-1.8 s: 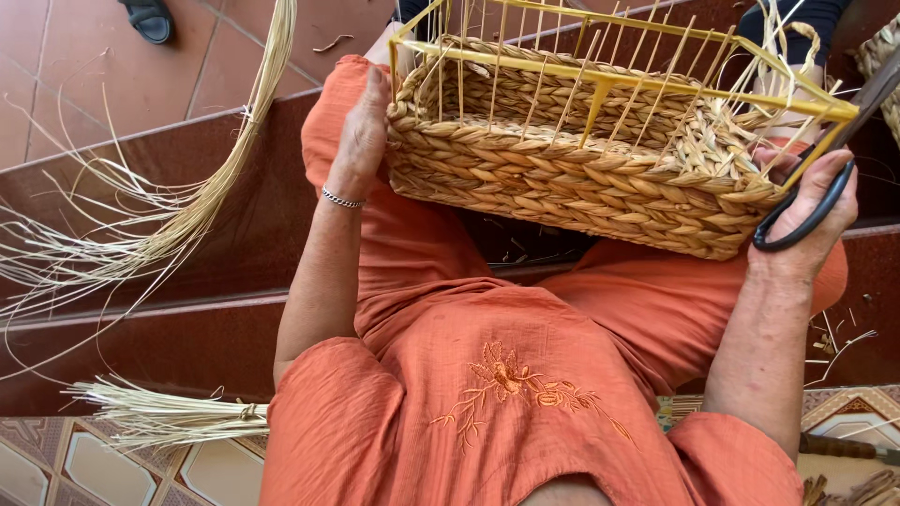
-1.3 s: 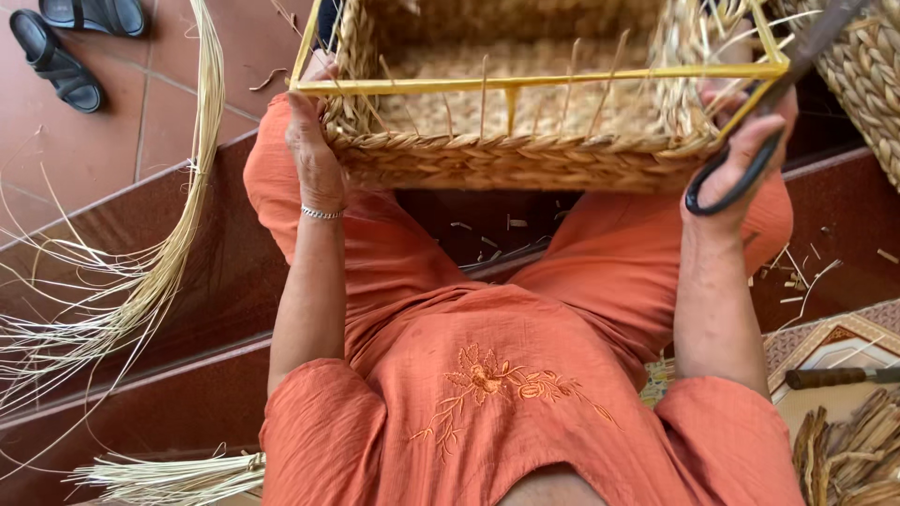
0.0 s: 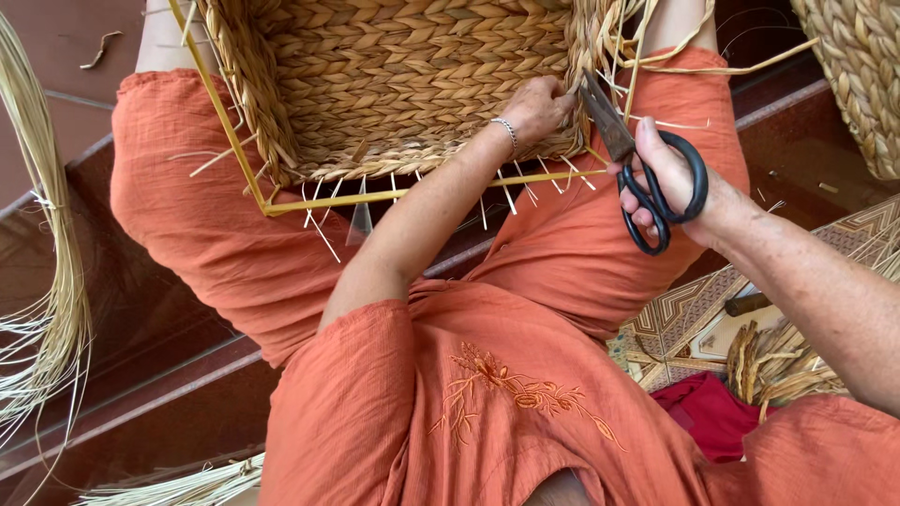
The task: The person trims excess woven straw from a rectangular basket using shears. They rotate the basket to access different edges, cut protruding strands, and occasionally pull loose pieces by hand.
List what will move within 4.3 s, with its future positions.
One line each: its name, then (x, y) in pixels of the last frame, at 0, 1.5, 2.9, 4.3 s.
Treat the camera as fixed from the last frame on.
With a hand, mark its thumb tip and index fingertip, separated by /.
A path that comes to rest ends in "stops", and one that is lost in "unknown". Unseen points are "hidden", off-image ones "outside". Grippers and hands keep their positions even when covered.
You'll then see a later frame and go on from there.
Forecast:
rectangular woven straw basket with yellow frame: (422, 77) (442, 90) (446, 89) (433, 97)
black-handled metal shears: (633, 162) (616, 147) (644, 145) (612, 192)
left hand: (574, 95)/(562, 98) (469, 89)/(478, 77) (492, 136)/(496, 137) (499, 139)/(493, 139)
right hand: (649, 118)/(617, 172) (595, 176)/(622, 151) (627, 198)/(662, 107) (604, 240)/(615, 171)

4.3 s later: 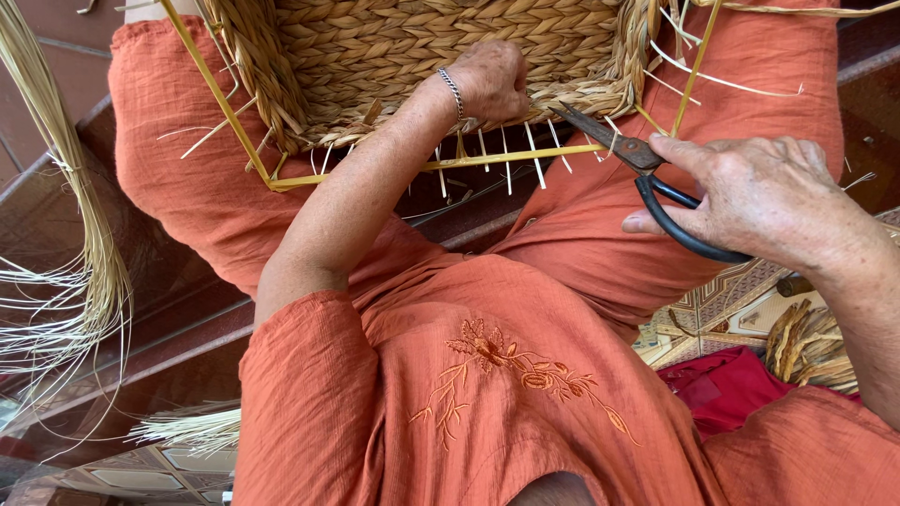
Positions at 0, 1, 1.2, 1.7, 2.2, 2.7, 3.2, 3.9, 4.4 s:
rectangular woven straw basket with yellow frame: (443, 56) (449, 54) (449, 53) (455, 54) (457, 55) (471, 49) (482, 53) (490, 50) (480, 38)
black-handled metal shears: (650, 169) (614, 164) (602, 162) (602, 170) (652, 123) (480, 154) (478, 149) (465, 143) (458, 144)
left hand: (519, 103)/(512, 103) (529, 96)/(519, 94) (531, 95)/(523, 92) (531, 87)/(522, 89) (361, 28)/(356, 43) (374, 106)/(376, 99) (368, 97)/(375, 93) (348, 57)/(359, 37) (321, 106)/(322, 74)
right hand: (637, 226)/(656, 142) (606, 218)/(619, 139) (599, 203)/(609, 139) (596, 195)/(612, 154) (624, 188)/(634, 90) (482, 204)/(476, 132) (475, 199)/(479, 133) (464, 181)/(465, 125) (462, 196)/(453, 118)

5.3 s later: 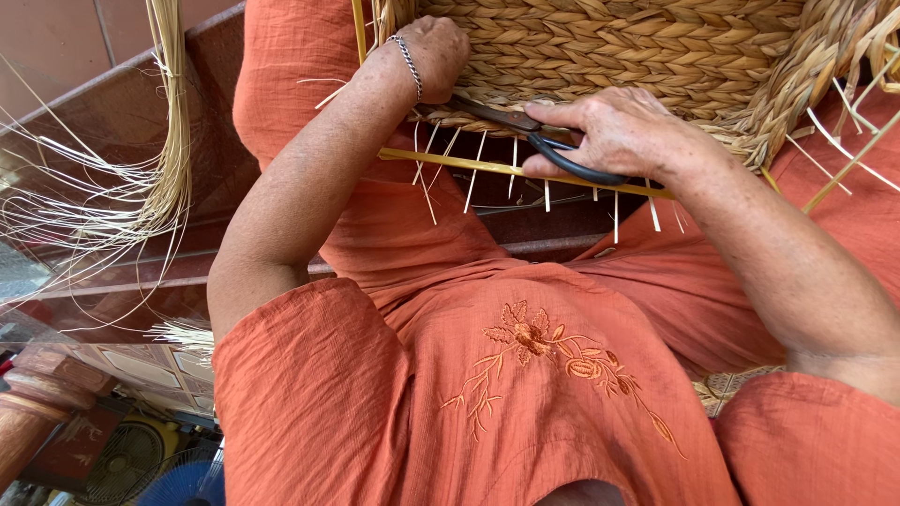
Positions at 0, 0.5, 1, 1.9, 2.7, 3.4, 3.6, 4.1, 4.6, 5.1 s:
rectangular woven straw basket with yellow frame: (607, 56) (611, 56) (636, 51) (620, 13) (609, 1) outside outside outside outside outside
black-handled metal shears: (537, 135) (536, 140) (643, 119) outside outside outside outside outside outside outside
left hand: (438, 82)/(447, 52) (441, 72)/(448, 38) outside outside outside outside outside outside outside outside
right hand: (529, 176)/(532, 114) (532, 167)/(529, 122) (626, 163)/(660, 75) outside outside outside outside outside outside outside

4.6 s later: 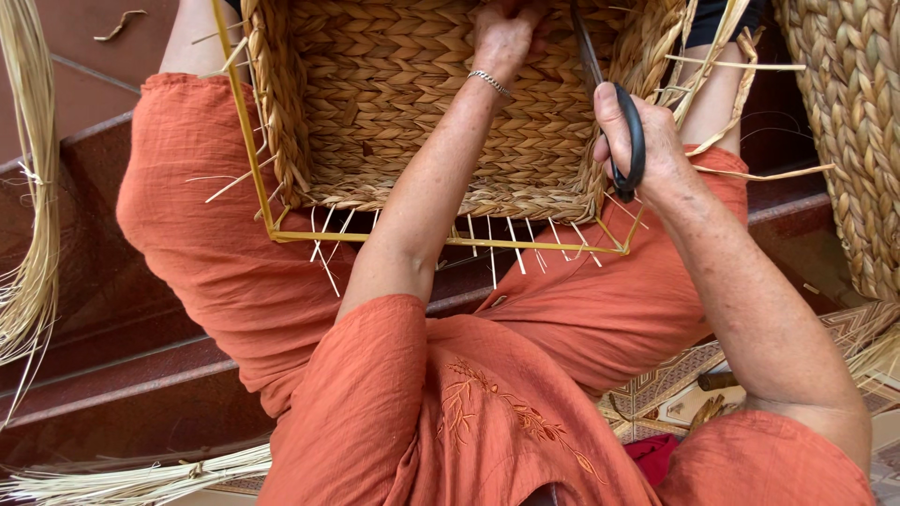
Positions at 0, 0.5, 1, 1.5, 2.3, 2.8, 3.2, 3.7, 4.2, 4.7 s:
rectangular woven straw basket with yellow frame: (450, 101) (465, 100) (467, 91) (464, 86) (466, 94) (462, 95) (469, 92) (440, 97) (444, 96) (443, 86)
black-handled metal shears: (605, 96) (620, 60) (619, 61) (604, 49) (605, 64) (601, 43) (606, 60) (616, 97) (619, 89) (616, 81)
left hand: (536, 5)/(540, 5) outside outside outside (536, 12)/(528, 16) (530, 18)/(526, 14) (537, 5)/outside outside (585, 3)/(581, 2) (581, 5)/(575, 4)
right hand: (600, 88)/(597, 131) (620, 54)/(614, 98) (616, 60)/(609, 102) (648, 28)/(586, 59) (598, 63)/(587, 99) (578, 53)/(597, 51) (591, 64)/(591, 86) (638, 83)/(604, 125) (638, 77)/(608, 111) (628, 76)/(603, 114)

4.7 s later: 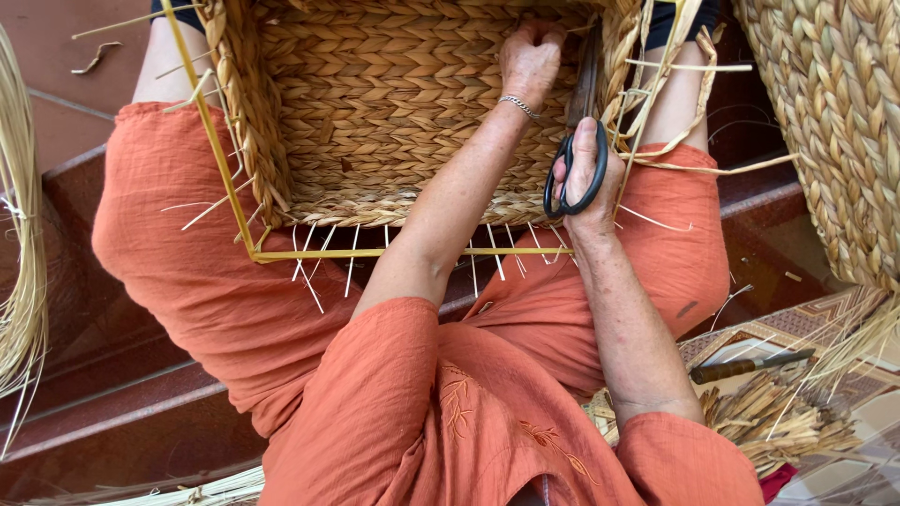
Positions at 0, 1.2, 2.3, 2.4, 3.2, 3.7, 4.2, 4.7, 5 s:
rectangular woven straw basket with yellow frame: (419, 105) (450, 111) (445, 121) (448, 118) (458, 106) (479, 89) (479, 89) (482, 82) (472, 98)
black-handled metal shears: (581, 124) (584, 167) (626, 80) (603, 76) (566, 122) (498, 95) (492, 60) (487, 65) (479, 108)
left hand: (558, 29)/(554, 26) (465, 35)/(469, 4) (452, 26)/(459, 22) (451, 28)/(459, 24) outside outside outside (408, 3)/outside outside
right hand: (592, 122)/(569, 154) (572, 197)/(584, 149) (617, 122)/(645, 100) (596, 118)/(621, 90) (553, 176)/(575, 114) (477, 140)/(505, 94) (469, 97)/(503, 57) (467, 100)/(498, 73) (462, 158)/(480, 84)

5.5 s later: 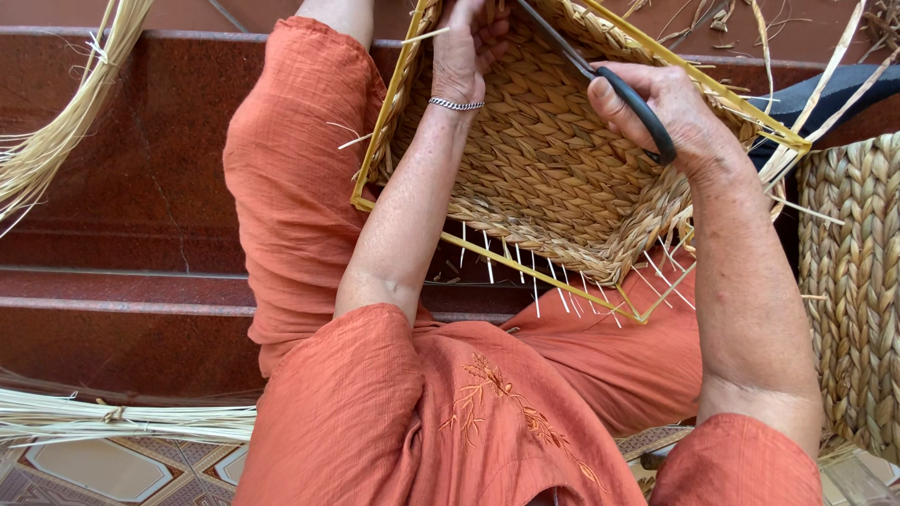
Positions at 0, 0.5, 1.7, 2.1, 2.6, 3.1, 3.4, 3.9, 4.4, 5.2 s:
rectangular woven straw basket with yellow frame: (551, 138) (546, 138) (549, 129) (551, 130) (551, 131) (553, 133) (555, 136) (553, 136) (552, 138) (567, 149)
black-handled metal shears: (599, 76) (584, 66) (563, 54) (575, 80) (585, 69) (591, 68) (557, 41) (552, 47) (540, 45) (605, 201)
left hand: outside/(488, 1) outside/(472, 2) (471, 5)/(477, 6) (455, 7)/(478, 14) (482, 1)/(489, 6) (493, 1)/(494, 2) (490, 4)/(495, 7) (488, 7)/(491, 5) (482, 11)/(486, 6) (516, 67)/(514, 60)
right hand: (591, 87)/(597, 100) (578, 73)/(593, 112) (553, 62)/(571, 97) (566, 103)/(575, 82) (574, 93)/(582, 72) (580, 86)/(587, 79) (544, 55)/(555, 48) (535, 62)/(552, 73) (520, 56)/(534, 60) (594, 218)/(606, 195)

